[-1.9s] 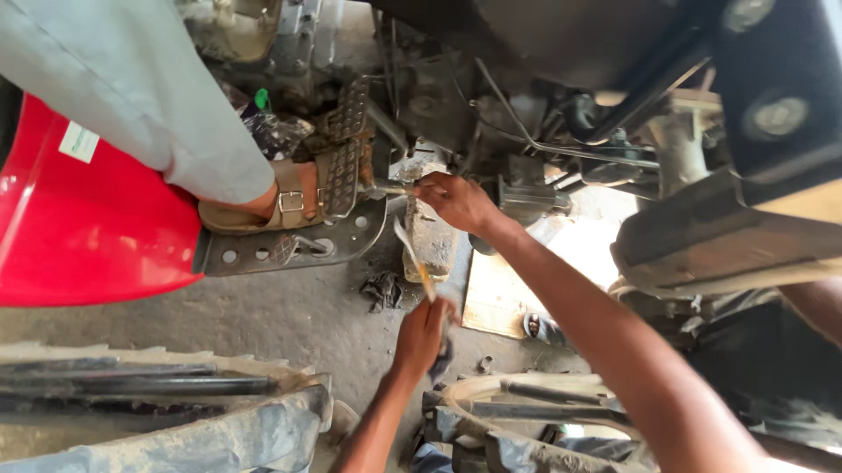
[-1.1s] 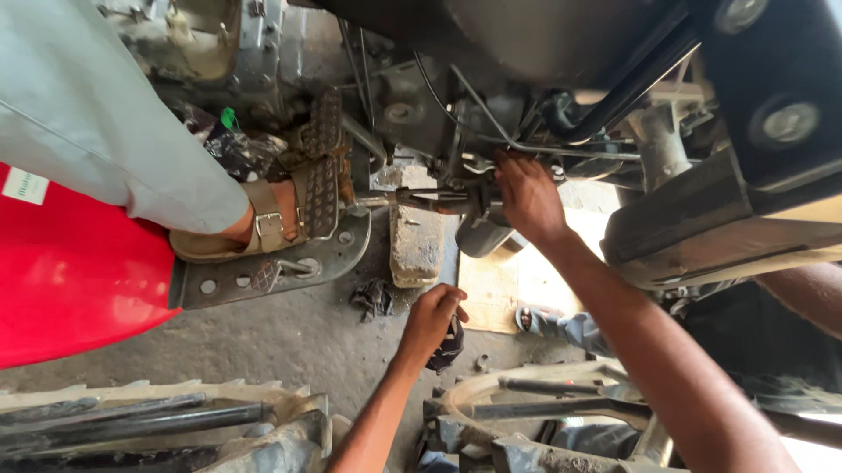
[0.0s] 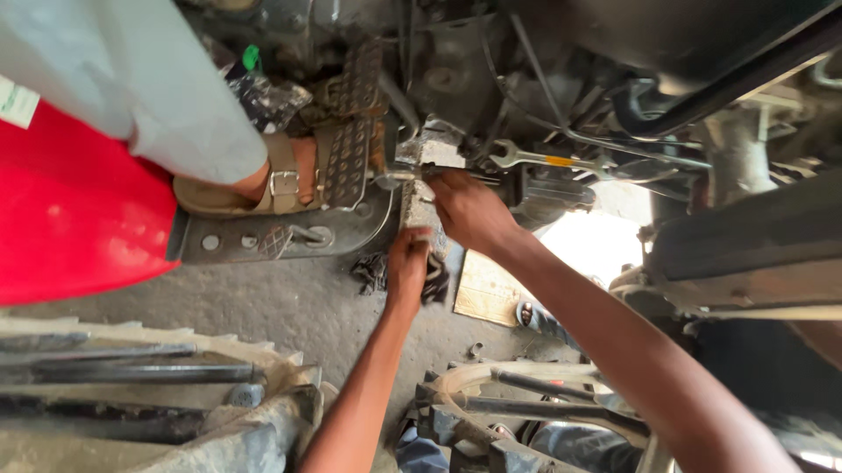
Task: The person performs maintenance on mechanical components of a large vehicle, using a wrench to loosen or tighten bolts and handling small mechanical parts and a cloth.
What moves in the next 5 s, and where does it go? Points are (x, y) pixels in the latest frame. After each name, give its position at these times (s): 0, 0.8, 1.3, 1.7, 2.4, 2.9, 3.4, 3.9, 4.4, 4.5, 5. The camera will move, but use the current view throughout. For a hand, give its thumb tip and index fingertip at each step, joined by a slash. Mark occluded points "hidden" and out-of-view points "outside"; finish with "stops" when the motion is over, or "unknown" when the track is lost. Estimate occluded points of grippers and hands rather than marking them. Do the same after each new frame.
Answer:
black and white patterned rag: (434, 279) (431, 219) (436, 213) (439, 213) (440, 208) (441, 210) (438, 205) (442, 203) (441, 212) stops
left hand: (429, 241)/(434, 234) (415, 184)/(415, 181) (420, 182)/(414, 179) (418, 183)/(411, 180) (418, 183)/(412, 180) (415, 179)/(410, 173) (417, 179)/(414, 172) (418, 177)/(411, 171) (421, 180)/(419, 182) (420, 179)/(419, 183) (417, 162)/(420, 171)
right hand: (443, 202)/(434, 186) (434, 181)/(440, 170) (440, 177)/(436, 174) (433, 179)/(438, 174) (432, 182)/(439, 163) (443, 175)/(439, 165) (441, 169)/(439, 157) (436, 171)/(437, 157) stops

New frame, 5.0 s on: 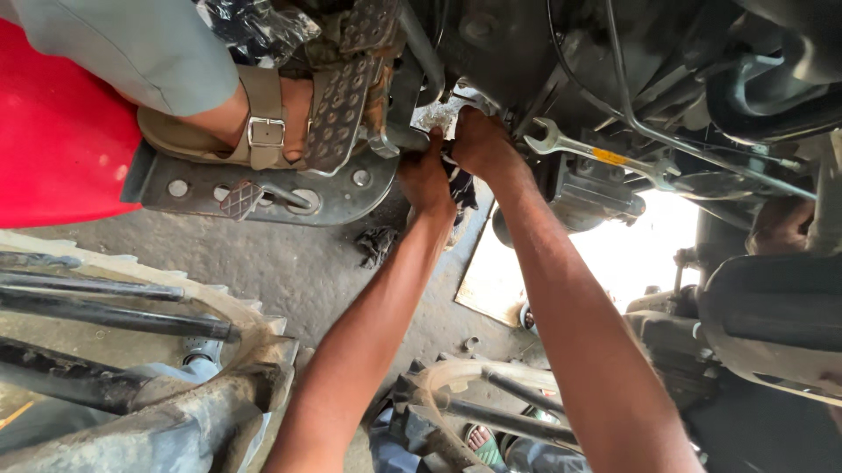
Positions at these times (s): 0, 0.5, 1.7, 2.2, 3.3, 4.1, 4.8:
large steel open-end wrench: hidden hidden hidden hidden hidden outside (471, 226)
black and white patterned rag: (462, 192) (457, 192) (454, 193) (460, 190) (452, 193) (430, 320) (386, 317)
left hand: (437, 129)/(439, 141) (439, 129)/(437, 155) (433, 138)/(437, 152) (435, 122)/(443, 149) (438, 135)/(447, 159) (244, 364)/(263, 356) (382, 270)/(393, 251)
right hand: (452, 143)/(464, 129) (447, 143)/(463, 124) (456, 144)/(457, 133) (455, 142)/(466, 139) (452, 140)/(460, 137) outside (451, 170)/(436, 172)

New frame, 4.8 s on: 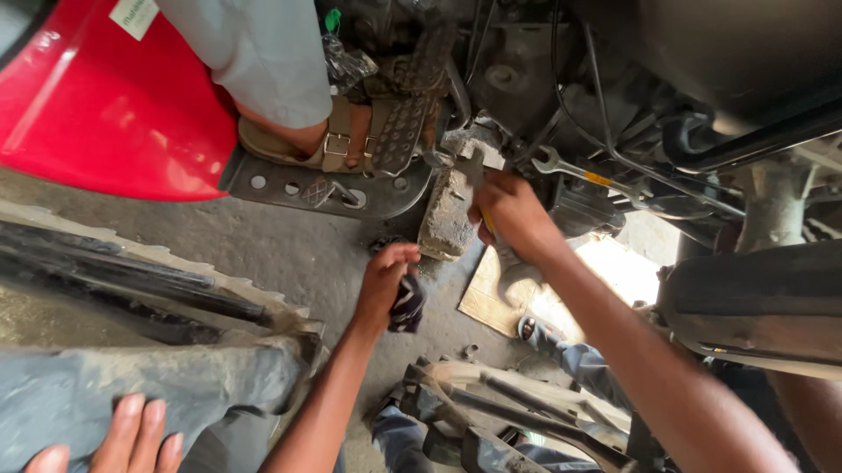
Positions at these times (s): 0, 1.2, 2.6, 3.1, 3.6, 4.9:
large steel open-end wrench: (492, 225) (454, 204) (460, 213) (469, 222) (456, 214) (463, 225)
black and white patterned rag: (407, 304) (432, 280) (442, 213) (444, 220) (437, 214) (445, 219)
left hand: (406, 264)/(416, 249) (440, 237)/(449, 244) (451, 183)/(451, 172) (445, 179)/(446, 173) (449, 182)/(451, 171) (454, 176)/(454, 167)
right hand: (481, 182)/(467, 183) (453, 192)/(454, 198) (456, 206)/(461, 202) (462, 213)/(464, 212) (452, 204)/(459, 200) (461, 203)/(462, 207)

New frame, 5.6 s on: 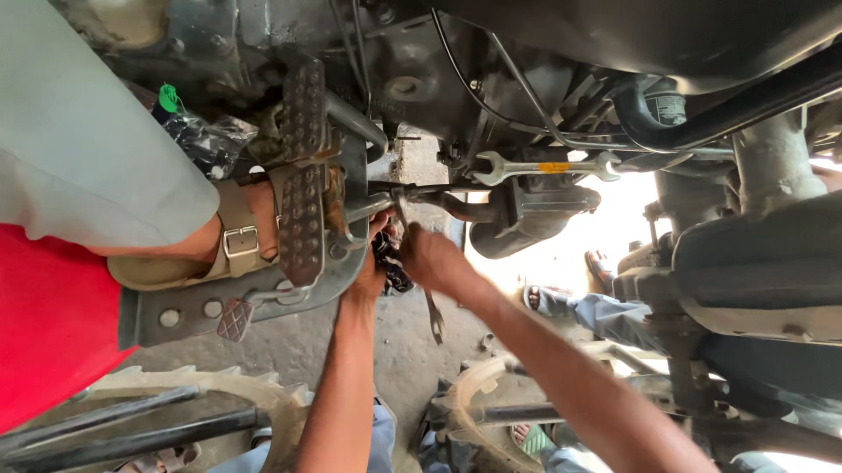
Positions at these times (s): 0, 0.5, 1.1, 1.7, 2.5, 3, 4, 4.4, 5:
large steel open-end wrench: (417, 265) (404, 253) (410, 252) (418, 253) (422, 259) (409, 280) (414, 263) (415, 254) (426, 253)
black and white patterned rag: (391, 263) (387, 264) (389, 250) (397, 261) (394, 241) (388, 249) (386, 250) (393, 254) (399, 248)
left hand: (389, 216)/(385, 207) (386, 218)/(382, 207) (386, 214)/(387, 206) (389, 211)/(390, 209) (380, 201)/(384, 198) stops
right hand: (406, 247)/(412, 243) (401, 246)/(407, 238) (405, 236)/(410, 229) (405, 237)/(410, 236) (407, 234)/(415, 233) (400, 262)/(408, 255) (403, 244)/(409, 239) (408, 256)/(419, 237) (414, 236)/(420, 232)

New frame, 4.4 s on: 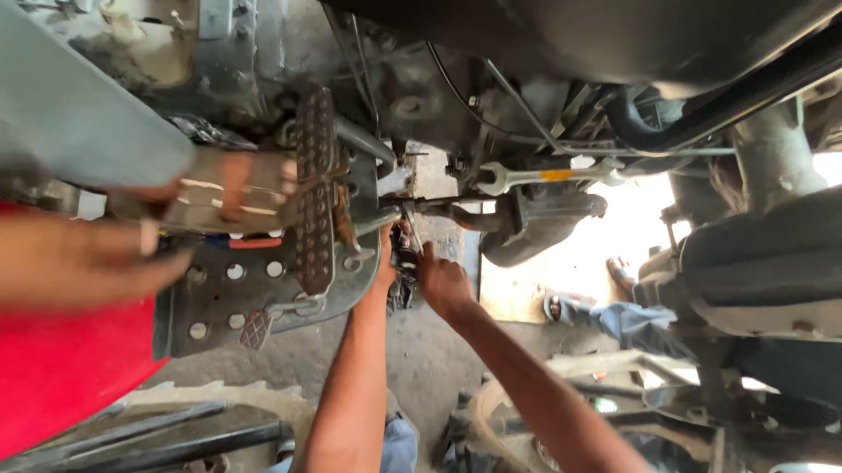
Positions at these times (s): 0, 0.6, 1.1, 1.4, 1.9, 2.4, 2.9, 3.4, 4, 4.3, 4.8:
right hand: (418, 267)/(428, 249) (423, 248)/(428, 245) (418, 268)/(423, 260) (419, 260)/(426, 260) (416, 268)/(423, 259) (420, 263)/(422, 252) (424, 270)/(429, 264) (432, 264)/(438, 244) (418, 248)/(428, 237) (420, 264)/(426, 242) (418, 245)/(424, 248)

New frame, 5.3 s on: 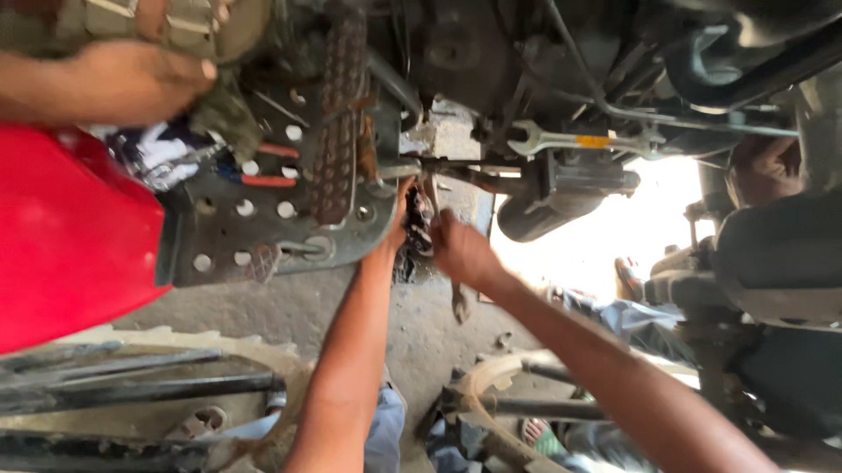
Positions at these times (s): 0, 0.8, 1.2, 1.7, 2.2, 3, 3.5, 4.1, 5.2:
large steel open-end wrench: (445, 243) (431, 232) (452, 210) (433, 227) (451, 207) (443, 227) (434, 223) (443, 218) (429, 226)
right hand: (433, 229)/(439, 225) (426, 227)/(435, 222) (438, 203)/(444, 209) (427, 220)/(436, 208) (438, 189)/(442, 194) (434, 211)/(441, 213) (428, 224)/(434, 214) (431, 209)/(439, 207) (426, 230)/(429, 218)

